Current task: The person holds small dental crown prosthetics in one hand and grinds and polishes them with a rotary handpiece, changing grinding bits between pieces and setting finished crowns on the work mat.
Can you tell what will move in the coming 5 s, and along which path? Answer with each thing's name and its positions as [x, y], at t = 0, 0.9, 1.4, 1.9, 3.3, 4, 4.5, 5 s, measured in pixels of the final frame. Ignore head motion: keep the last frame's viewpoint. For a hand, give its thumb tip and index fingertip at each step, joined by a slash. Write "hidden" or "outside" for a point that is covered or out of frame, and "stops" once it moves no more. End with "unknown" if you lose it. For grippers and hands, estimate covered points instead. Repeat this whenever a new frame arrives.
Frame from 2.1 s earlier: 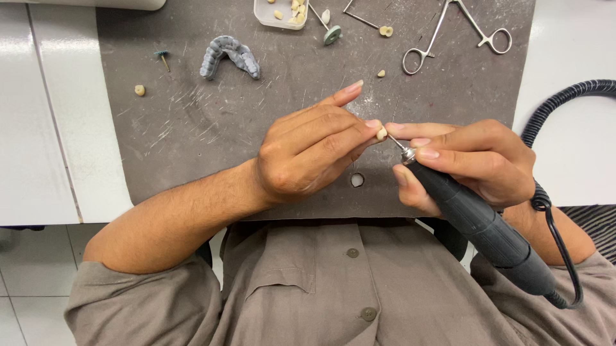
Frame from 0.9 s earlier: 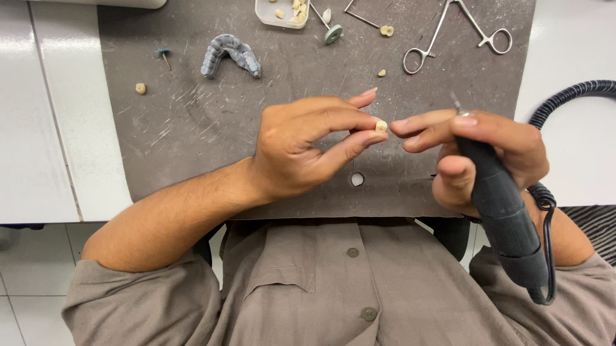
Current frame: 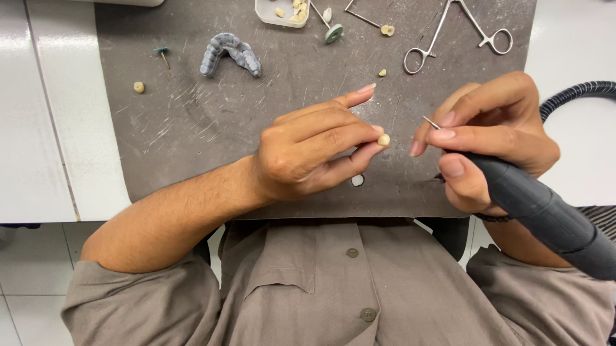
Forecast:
small ivory dental crown: [384, 140] [380, 140] [379, 139] [379, 119] [388, 144] stops
black corded rotary handpiece: [534, 206] [516, 198] [515, 198] [498, 185] [468, 230] [465, 231] [459, 233] [465, 232]
left hand: [381, 142]/[379, 133] [378, 140]/[375, 135] [377, 140]/[373, 133] [371, 129]/[379, 120] [376, 149]/[385, 143] stops
right hand: [439, 153]/[440, 131] [399, 161]/[416, 142] [402, 164]/[416, 145] [413, 130]/[441, 100] [389, 174]/[416, 157] [393, 180]/[425, 164] [384, 177]/[415, 161] [389, 180]/[413, 161]

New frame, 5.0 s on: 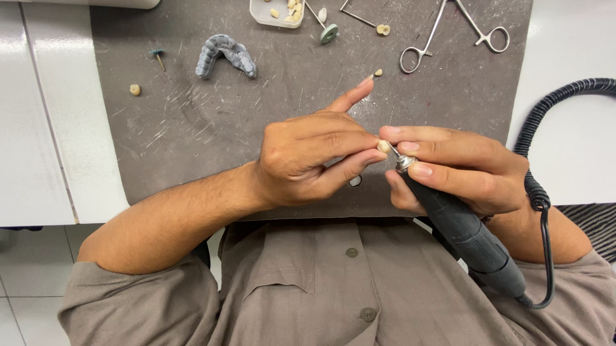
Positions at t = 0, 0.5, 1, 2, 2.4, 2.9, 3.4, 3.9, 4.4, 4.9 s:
small ivory dental crown: [383, 146] [382, 149] [378, 143] [375, 142] [377, 141] [375, 136] [375, 137] [377, 142] [370, 136] [386, 137]
black corded rotary handpiece: [462, 232] [478, 233] [503, 202] [461, 228] [467, 227] [443, 230] [442, 229] [475, 222] [492, 198] [513, 151]
left hand: [376, 151]/[381, 147] [378, 157]/[380, 144] [379, 148]/[373, 137] [369, 146]/[369, 137] [366, 143]/[371, 134] [368, 138]/[369, 132] [373, 137]/[368, 132] [376, 144]/[371, 137] [366, 140]/[357, 138] [378, 149]/[381, 130]
right hand: [386, 180]/[410, 161] [402, 192]/[437, 163] [409, 163]/[435, 138] [382, 168]/[402, 150] [382, 170]/[402, 149] [371, 171]/[387, 157] [371, 174]/[389, 157] [396, 165]/[423, 143] [409, 147]/[422, 112] [402, 130]/[423, 98]

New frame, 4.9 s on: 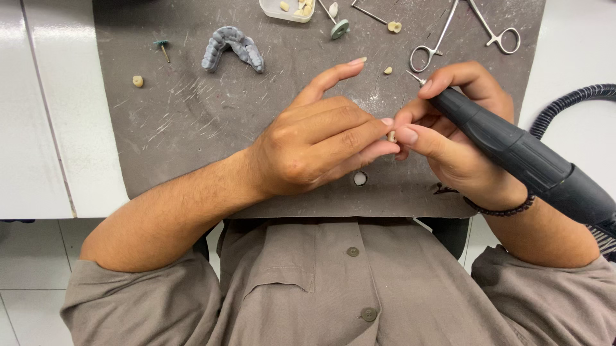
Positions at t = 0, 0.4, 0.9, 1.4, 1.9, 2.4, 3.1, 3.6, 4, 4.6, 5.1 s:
small ivory dental crown: [392, 136] [394, 143] [396, 145] [393, 136] [392, 134] [392, 131] [394, 128] [387, 132] [383, 135] stops
black corded rotary handpiece: [520, 154] [516, 164] [538, 176] [527, 189] [523, 196] [526, 201] [538, 181] [496, 219] [496, 219] [482, 215] [500, 170]
left hand: [384, 149]/[388, 130] [384, 151]/[396, 131] [391, 156]/[392, 136] [388, 147]/[386, 129] [384, 141]/[387, 126] [388, 143]/[388, 123] [387, 136]/[392, 120] [381, 136]/[386, 120] [383, 138]/[381, 133] [369, 135]/[375, 130] [366, 135]/[368, 136]
right hand: [407, 129]/[430, 98] [412, 136]/[435, 100] [445, 159]/[453, 139] [416, 150]/[437, 132] [409, 152]/[431, 132] [421, 143]/[446, 128] [438, 148]/[455, 127] [404, 157]/[433, 138] [406, 161]/[435, 143] [412, 182]/[441, 136] [390, 136]/[412, 107]

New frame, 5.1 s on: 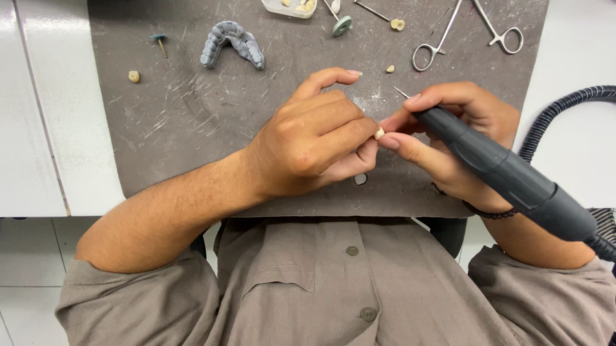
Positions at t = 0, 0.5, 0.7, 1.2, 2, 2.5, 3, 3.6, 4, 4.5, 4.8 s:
small ivory dental crown: [379, 134] [379, 145] [380, 145] [381, 143] [378, 100] outside outside outside outside outside outside
black corded rotary handpiece: [501, 171] [506, 176] [507, 176] [504, 176] [483, 124] outside outside outside [526, 0] outside outside
left hand: [367, 134]/[369, 136] [374, 152]/[370, 146] [376, 150]/[373, 145] [368, 139]/[371, 141] [368, 107]/[373, 100] outside outside outside outside outside outside
right hand: [390, 136]/[413, 106] [398, 145]/[414, 113] [397, 147]/[416, 114] [397, 145]/[420, 110] [388, 100]/[402, 65] outside outside outside outside outside outside

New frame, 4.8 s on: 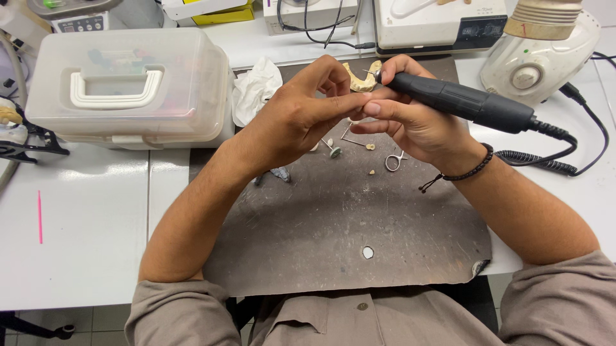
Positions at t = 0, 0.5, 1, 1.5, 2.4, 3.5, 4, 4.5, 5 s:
small ivory dental crown: [368, 100] [374, 113] [361, 111] [359, 168] [358, 186] [359, 187] [360, 186] stops
black corded rotary handpiece: [459, 100] [453, 97] [442, 97] [441, 167] [444, 185] [443, 183] [444, 177] [447, 175] [471, 158]
left hand: [353, 117]/[376, 103] [364, 121]/[370, 106] [352, 120]/[355, 107] [351, 175]/[353, 157] [352, 190]/[351, 176] [354, 190]/[352, 177] [352, 187]/[355, 174] [353, 186]/[357, 167] [358, 190]/[370, 187]
right hand: [378, 101]/[385, 78] [385, 106]/[388, 78] [371, 106]/[376, 86] [371, 166]/[383, 151] [372, 183]/[381, 166] [373, 185]/[380, 165] [377, 180]/[382, 160] [378, 180]/[385, 159] [426, 148]/[396, 154]

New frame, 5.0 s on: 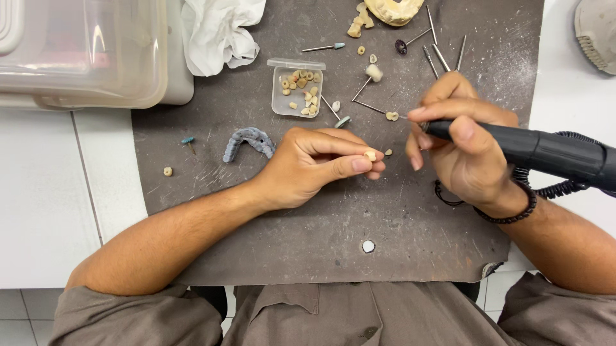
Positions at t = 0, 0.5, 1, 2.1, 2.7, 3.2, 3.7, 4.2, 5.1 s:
black corded rotary handpiece: [525, 147] [506, 217] [488, 227] [481, 232] [479, 234] [476, 236] [476, 235] [480, 234] [470, 239]
right hand: [466, 124]/[420, 121] [398, 184]/[411, 162] [384, 181]/[400, 161] [378, 176]/[396, 155] [381, 181]/[396, 161] [377, 176]/[393, 157] [378, 180]/[389, 160] [380, 180]/[392, 160] [381, 180]/[390, 154]

